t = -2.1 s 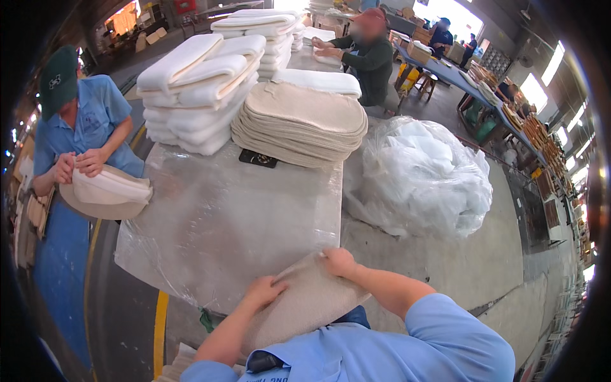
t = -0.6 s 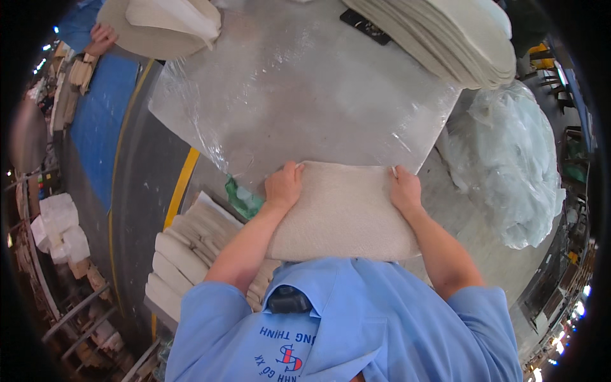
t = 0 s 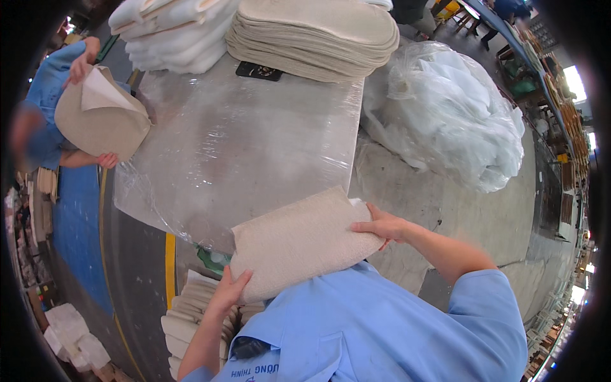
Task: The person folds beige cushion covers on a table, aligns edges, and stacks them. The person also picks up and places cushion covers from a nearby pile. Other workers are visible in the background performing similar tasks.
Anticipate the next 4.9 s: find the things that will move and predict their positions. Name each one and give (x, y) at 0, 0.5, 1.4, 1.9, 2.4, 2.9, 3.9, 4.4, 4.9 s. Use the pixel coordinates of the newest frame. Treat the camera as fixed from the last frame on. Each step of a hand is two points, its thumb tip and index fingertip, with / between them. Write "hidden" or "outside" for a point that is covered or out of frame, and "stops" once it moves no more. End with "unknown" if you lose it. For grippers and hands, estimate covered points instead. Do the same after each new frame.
beige cushion cover with padded insert: (304, 244) (304, 251) (291, 137) (289, 181) (329, 223) (325, 229) (315, 227) (314, 231) (310, 231)
left hand: (247, 270)/(235, 265) (258, 250)/(244, 261) (227, 157)/(235, 144) (278, 171)/(289, 179) (307, 204)/(301, 205) (297, 203)/(294, 206) (279, 206)/(273, 210) (267, 213)/(262, 219) (230, 215)/(233, 217)
right hand: (353, 224)/(368, 209) (342, 220)/(361, 214) (324, 204)/(303, 227) (405, 197)/(381, 162) (386, 188)/(381, 180) (315, 206)/(305, 185) (298, 196)/(304, 193) (321, 177)/(326, 176) (337, 156)/(335, 148)

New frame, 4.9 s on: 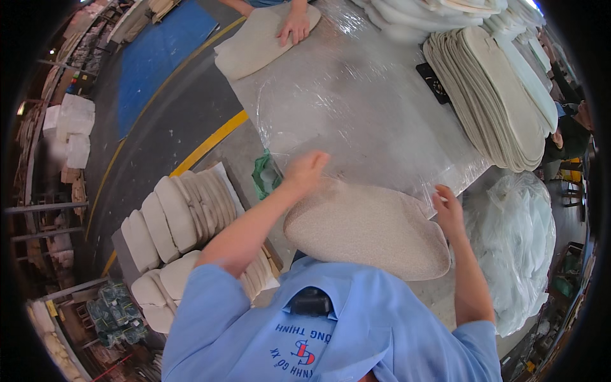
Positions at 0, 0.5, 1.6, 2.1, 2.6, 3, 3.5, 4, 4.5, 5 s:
beige cushion cover with padded insert: (368, 229) (365, 232) (362, 249) (367, 237) (370, 231) (365, 237) (370, 237) (367, 230) (392, 197) (390, 201)
left hand: (324, 159)/(321, 162) (303, 210)/(294, 219) (294, 197)/(285, 211) (287, 204)/(286, 206) (307, 209)/(292, 205) (303, 201)/(286, 204) (306, 196)/(292, 202) (313, 181)/(306, 187) (324, 123)/(337, 136) (323, 123)/(341, 136)
right hand: (433, 196)/(435, 189) (432, 237)/(436, 241) (414, 227)/(412, 243) (444, 237)/(439, 240) (421, 234)/(426, 239) (418, 234)/(423, 250) (415, 229)/(418, 244) (418, 222)/(416, 230) (449, 218)/(421, 226) (447, 223)/(424, 231)

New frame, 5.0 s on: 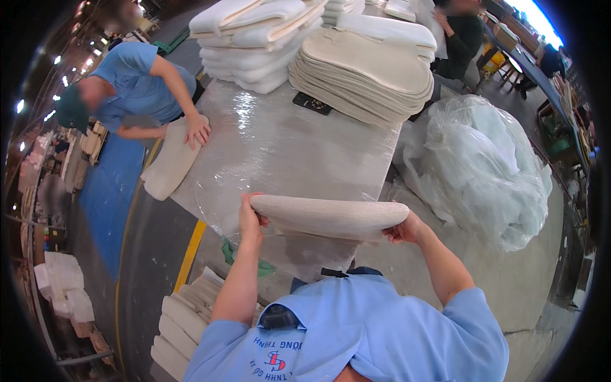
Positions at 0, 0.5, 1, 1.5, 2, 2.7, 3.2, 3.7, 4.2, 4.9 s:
beige cushion cover with padded insert: (328, 217) (337, 243) (334, 255) (335, 252) (335, 252) (335, 248) (337, 259) (332, 248) (332, 247) (335, 224)
left hand: (243, 192)/(262, 193) (255, 228)/(259, 226) (318, 223)/(314, 210) (341, 211)/(333, 212) (333, 203)/(324, 208) (331, 217)/(320, 220) (327, 218)/(321, 220) (316, 219)/(308, 219) (315, 211)/(305, 212) (306, 251)/(316, 221)
right hand: (393, 199)/(379, 219) (394, 231)/(390, 227) (356, 224)/(356, 218) (346, 214)/(350, 216) (343, 201)/(348, 206) (336, 214)/(340, 213) (338, 216)/(340, 217) (354, 214)/(352, 212) (352, 209)/(352, 208) (382, 248)/(376, 216)

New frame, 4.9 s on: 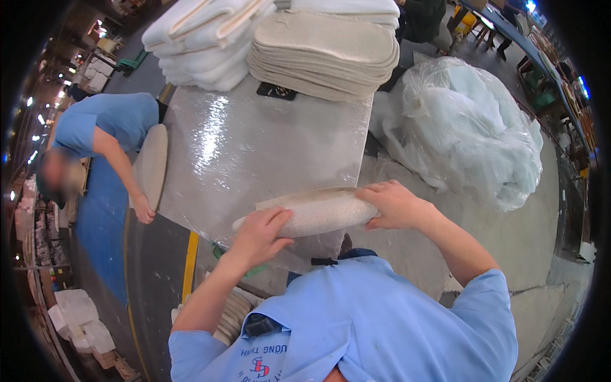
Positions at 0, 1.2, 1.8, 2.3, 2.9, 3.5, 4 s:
beige cushion cover with padded insert: (313, 212) (321, 228) (303, 181) (292, 197) (294, 207) stops
left hand: (289, 245)/(292, 213) (248, 227)/(256, 222) (207, 138)/(222, 129) (245, 128)/(260, 127) (254, 136)/(259, 128) (270, 136)/(260, 123) (272, 136)/(261, 129)
right hand: (367, 229)/(356, 197) (375, 202)/(372, 207) (376, 230)/(392, 178) (326, 277)/(333, 230) (278, 112)/(274, 116) (257, 129)/(258, 131) (256, 128)/(257, 129)

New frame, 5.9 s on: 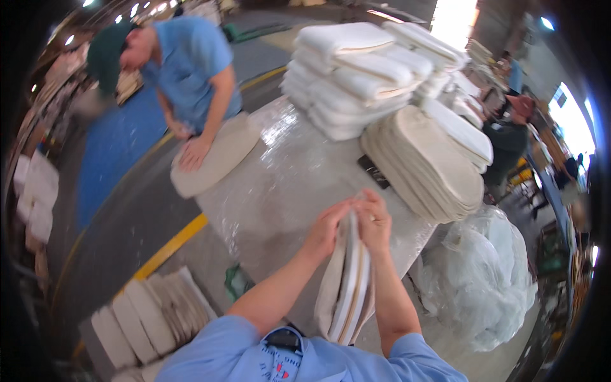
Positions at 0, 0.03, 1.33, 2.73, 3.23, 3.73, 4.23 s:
beige cushion cover with padded insert: (347, 279) (347, 279) (359, 272) (352, 273) (358, 264) (362, 275) (362, 274)
left hand: (346, 209)/(349, 198) (347, 208)/(352, 200) (233, 283)/(231, 281) outside (309, 374)/(295, 370) outside/(300, 376) (289, 368)/(276, 360)
right hand: (352, 204)/(350, 198) (354, 208)/(351, 200) (360, 215)/(362, 194) (354, 214)/(360, 196) (363, 211)/(366, 195) (370, 210)/(375, 194) (368, 212)/(375, 196)

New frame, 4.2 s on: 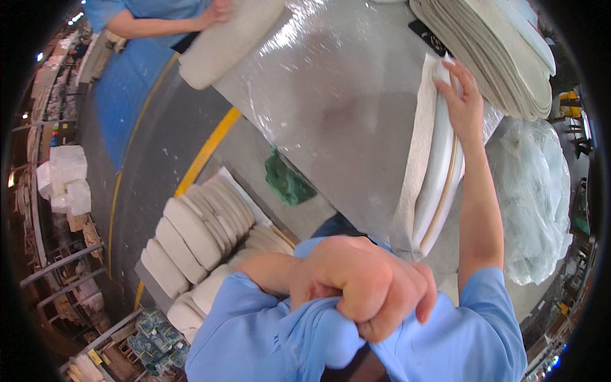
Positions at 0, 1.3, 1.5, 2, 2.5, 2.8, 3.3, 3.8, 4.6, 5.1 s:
beige cushion cover with padded insert: (431, 160) (436, 161) (432, 155) (435, 157) (418, 165) (424, 157) (433, 155) (443, 146) (444, 150) (466, 119)
left hand: (356, 347)/(332, 317) outside/(341, 367) (301, 369)/(331, 325) (371, 303)/(402, 268) (429, 102)/(428, 98) (432, 73)/(432, 78) (438, 61)/(433, 66) (447, 66)/(442, 65) (428, 115)/(439, 128) (455, 65)/(457, 94)
right hand: (439, 81)/(445, 63) (444, 81)/(448, 64) (441, 81)/(447, 64) (438, 81)/(456, 57) (429, 76)/(458, 57) (448, 58)/(441, 63) (448, 61)/(444, 66) (449, 68)/(450, 65) (482, 80)/(476, 86) (493, 94)/(482, 97)

